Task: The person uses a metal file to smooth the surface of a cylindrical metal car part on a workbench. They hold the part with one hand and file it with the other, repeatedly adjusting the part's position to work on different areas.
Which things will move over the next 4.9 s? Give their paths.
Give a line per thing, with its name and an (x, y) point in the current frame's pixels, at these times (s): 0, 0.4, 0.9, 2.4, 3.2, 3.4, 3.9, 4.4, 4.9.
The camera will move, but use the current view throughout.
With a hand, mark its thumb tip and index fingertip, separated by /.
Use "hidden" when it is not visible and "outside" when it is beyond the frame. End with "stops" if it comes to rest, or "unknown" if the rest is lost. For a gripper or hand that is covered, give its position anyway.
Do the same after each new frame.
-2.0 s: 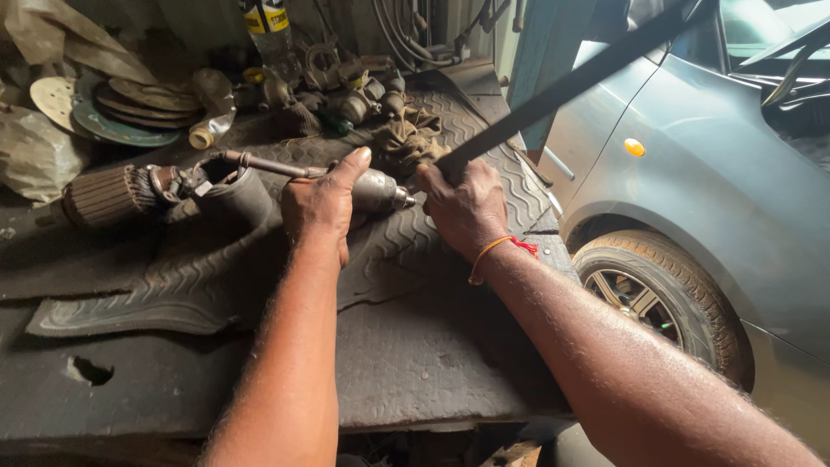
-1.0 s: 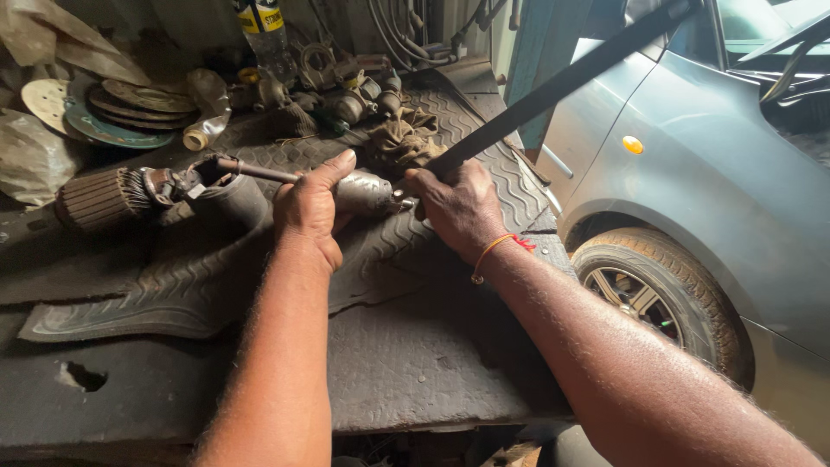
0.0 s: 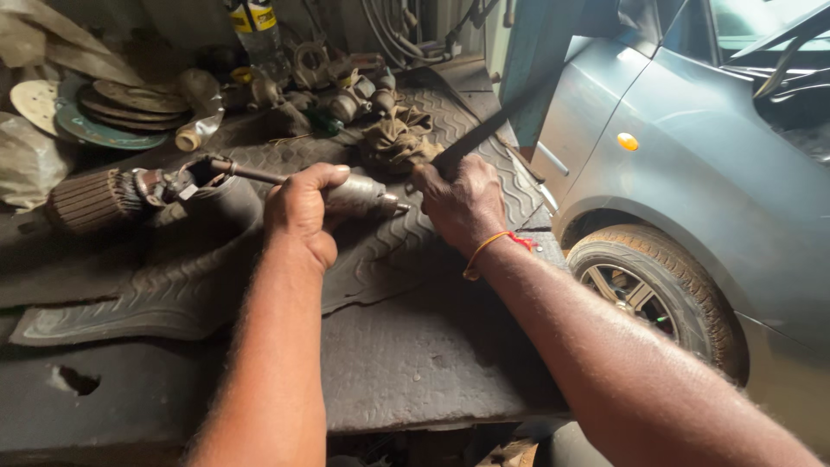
silver cylindrical armature with shaft: (342, 195) (340, 193) (335, 201) (345, 192) (344, 191) (345, 191) (346, 191) (356, 187) (362, 188)
long flat metal file blade: (525, 99) (518, 94) (560, 98) (585, 126) (562, 133) (583, 122) (557, 255) (422, 305) (518, 269)
left hand: (339, 169)/(334, 169) (335, 166)/(333, 165) (311, 143)/(320, 160) (327, 156)/(300, 157) (325, 153)/(299, 157) (327, 150)/(299, 157) (327, 151)/(296, 158) (349, 145)/(333, 162) (346, 142)/(316, 153)
right hand: (419, 164)/(427, 187) (411, 172)/(419, 183) (407, 167)/(403, 185) (412, 195)/(414, 200) (408, 205)/(415, 204) (423, 191)/(423, 195) (426, 190)/(406, 156) (441, 193)/(417, 161) (437, 165)/(426, 132)

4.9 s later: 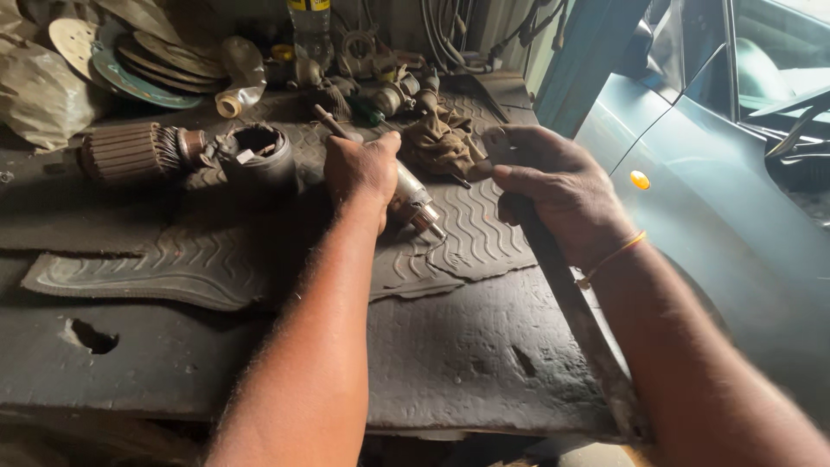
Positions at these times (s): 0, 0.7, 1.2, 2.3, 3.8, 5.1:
long flat metal file blade: (564, 285) (589, 259) (579, 261) (570, 256) (580, 264) (571, 257)
right hand: (499, 170)/(489, 136) (463, 209)/(469, 200) (453, 221)/(459, 215) (451, 210)/(459, 207) (455, 217)/(460, 213) (448, 213)/(460, 208)

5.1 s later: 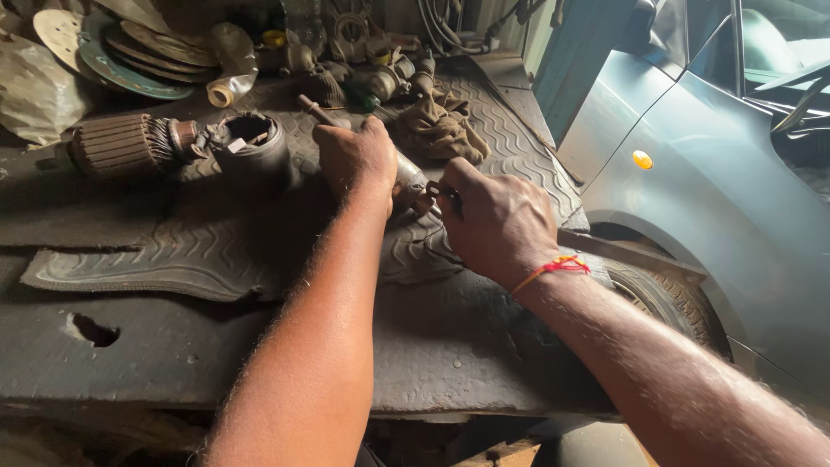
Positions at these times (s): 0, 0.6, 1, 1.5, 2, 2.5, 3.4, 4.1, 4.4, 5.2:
long flat metal file blade: (568, 239) (568, 241) (585, 247) (579, 244) (574, 243) (575, 244) (585, 242) (577, 240) stops
left hand: (374, 121)/(346, 134) (382, 117)/(349, 132) (386, 127)/(352, 122) stops

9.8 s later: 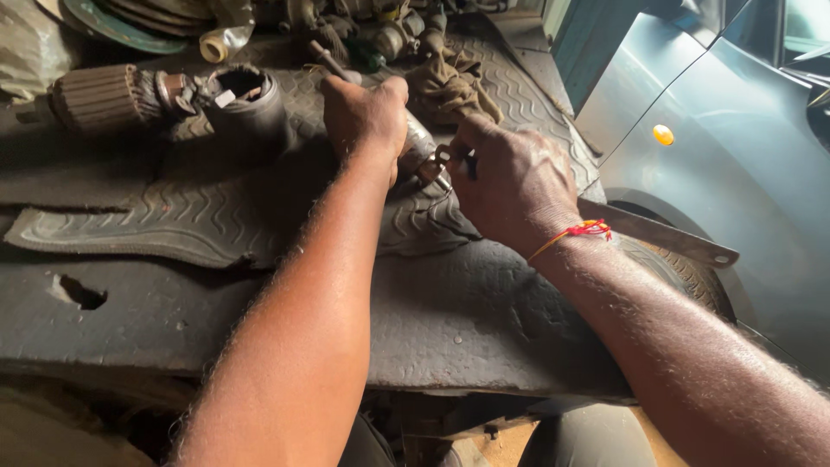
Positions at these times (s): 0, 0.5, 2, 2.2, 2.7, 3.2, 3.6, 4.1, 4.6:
silver cylindrical armature with shaft: (411, 134) (410, 132) (390, 127) (386, 129) (384, 136) (383, 139) (382, 130) (376, 129) (383, 135)
long flat metal file blade: (587, 210) (587, 209) (558, 199) stops
left hand: (398, 89)/(357, 83) (400, 92)/(359, 85) (387, 91)/(369, 103) (378, 113)/(339, 103) (235, 219)/(211, 199) (188, 303)/(164, 272) (165, 320)/(143, 280) (204, 319)/(183, 271) (261, 227)/(259, 156)
right hand: (451, 158)/(463, 153) (454, 158)/(461, 156) (405, 176)/(431, 131) (403, 177)/(429, 130) (402, 176)/(419, 132) (404, 174)/(423, 132) (401, 161)/(419, 126) (398, 173)/(419, 130) (402, 174)/(420, 137)

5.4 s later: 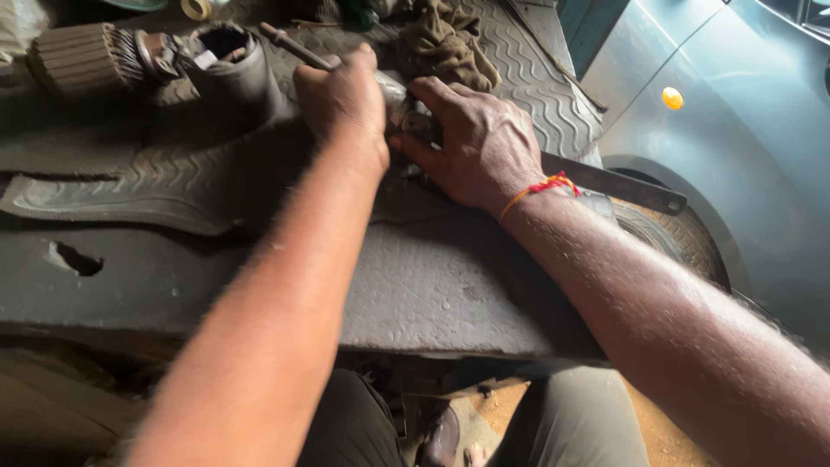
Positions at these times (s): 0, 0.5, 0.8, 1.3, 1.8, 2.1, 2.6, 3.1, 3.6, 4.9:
long flat metal file blade: (549, 165) (592, 172) (587, 186) (595, 198) (593, 200) (592, 197) (586, 197) (580, 194) (586, 193) (588, 198)
left hand: (366, 49)/(343, 66) (380, 54)/(357, 43) (381, 55)/(354, 44) (378, 52)/(347, 44) (380, 53)/(355, 50) (381, 46)/(352, 48) (382, 52)/(358, 55) (380, 51)/(354, 53) (393, 49)/(367, 47) (384, 50)/(366, 54)
right hand: (400, 144)/(413, 90) (473, 124)/(464, 117) (463, 122)/(462, 109) (447, 141)/(452, 138) (444, 144)/(447, 139) (448, 143)/(452, 142) (447, 137)/(451, 139) (442, 130)/(448, 132) (450, 130)/(451, 127) (438, 140)/(444, 132)

